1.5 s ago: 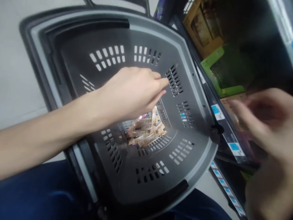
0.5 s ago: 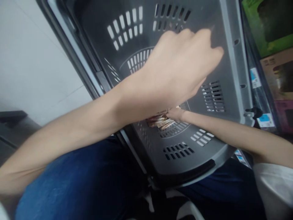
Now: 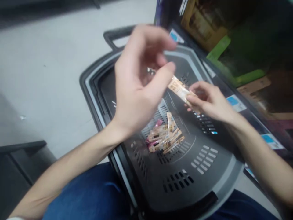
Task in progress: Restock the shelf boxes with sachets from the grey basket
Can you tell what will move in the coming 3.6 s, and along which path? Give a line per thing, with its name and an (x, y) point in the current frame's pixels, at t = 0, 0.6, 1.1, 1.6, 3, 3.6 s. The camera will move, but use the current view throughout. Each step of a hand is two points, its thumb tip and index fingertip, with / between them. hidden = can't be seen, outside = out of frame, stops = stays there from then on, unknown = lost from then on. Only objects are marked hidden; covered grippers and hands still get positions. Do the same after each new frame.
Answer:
beige milk tea sachet: hidden (156, 79) (170, 98) (172, 102) (164, 102) (164, 102)
beige milk tea sachet: (183, 93) (181, 103) (188, 100) (184, 105) (191, 105) (192, 106)
left hand: (171, 65)/(175, 56) (171, 74)/(168, 64) (183, 95)/(181, 75) (182, 91)/(182, 77) (169, 80)/(181, 83) (170, 80)/(179, 82)
right hand: (186, 99)/(187, 95) (182, 111)/(177, 109) (183, 113)/(181, 103) (179, 118)/(178, 107) (198, 91)/(172, 96) (198, 96)/(175, 100)

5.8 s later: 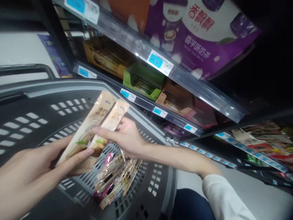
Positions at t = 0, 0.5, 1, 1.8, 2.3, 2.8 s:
beige milk tea sachet: (109, 126) (100, 141) (89, 158) (171, 100) (175, 101) hidden
right hand: (82, 141)/(96, 122) (115, 151)/(126, 146) (104, 146)/(93, 141) (180, 103)/(181, 98) (183, 99)/(183, 95) unknown

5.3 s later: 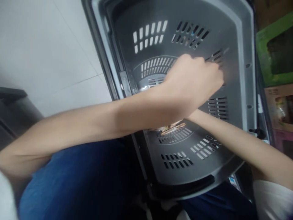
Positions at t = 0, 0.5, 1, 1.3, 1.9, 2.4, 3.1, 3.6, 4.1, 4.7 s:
beige milk tea sachet: hidden hidden hidden (210, 92) (222, 59) (221, 62) (221, 62) (237, 46) (245, 42) (242, 44)
beige milk tea sachet: hidden hidden hidden (233, 85) (241, 77) (240, 77) (234, 80) (239, 76) (235, 95) (245, 93)

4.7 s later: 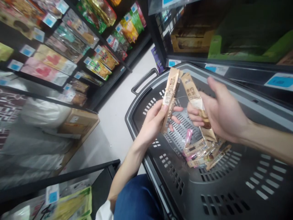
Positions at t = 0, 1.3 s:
left hand: (170, 102)/(175, 104) (175, 110)/(172, 107)
right hand: (198, 82)/(194, 101) (190, 93)/(189, 98)

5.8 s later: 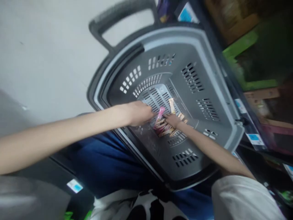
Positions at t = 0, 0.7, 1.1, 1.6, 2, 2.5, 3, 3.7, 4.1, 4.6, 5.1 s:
beige milk tea sachet: hidden (196, 119) (200, 111) (217, 71) (203, 84) (204, 91) (187, 74) (189, 79) (190, 89) (181, 96) (180, 98)
beige milk tea sachet: hidden hidden hidden hidden hidden (184, 114) (255, 81) (207, 82) (206, 96) (211, 96) (208, 99)
left hand: (147, 119)/(150, 117) (176, 111)/(176, 106) (191, 111)/(190, 108) (231, 71)/(208, 97) (209, 87)/(199, 96) (195, 98)/(198, 88) (220, 36)/(203, 48) (217, 75)/(201, 66) (216, 89)/(201, 80) (204, 98)/(196, 84) (202, 104)/(195, 92)
right hand: (166, 124)/(165, 122) (197, 120)/(196, 115) (219, 112)/(210, 109) (177, 110)/(179, 108) unknown

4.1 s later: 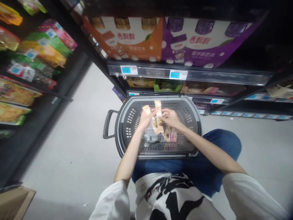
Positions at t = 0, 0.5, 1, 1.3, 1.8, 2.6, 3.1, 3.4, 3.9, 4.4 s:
beige milk tea sachet: (151, 118) (152, 122) (153, 123) (152, 123) (151, 123) (151, 122) (151, 122) (151, 122) (155, 120) (159, 114)
beige milk tea sachet: (159, 115) (161, 112) (163, 113) (167, 108) (175, 103) hidden hidden hidden hidden hidden
left hand: (157, 111)/(153, 110) (160, 115)/(154, 111) (162, 118)/(157, 114) (163, 118)/(158, 114) (159, 112)/(156, 111) (154, 107)/(154, 110) (154, 108)/(155, 110) (154, 106)/(156, 110) (146, 103)/(158, 104) (157, 109)/(155, 107)
right hand: (156, 117)/(160, 113) (159, 112)/(161, 112) (164, 106)/(166, 106) (170, 103)/(170, 102) (180, 94)/(180, 96) (203, 83)/(203, 84) (187, 92)/(189, 90) (189, 92)/(190, 89) (159, 122)/(161, 125) (157, 118)/(160, 121)

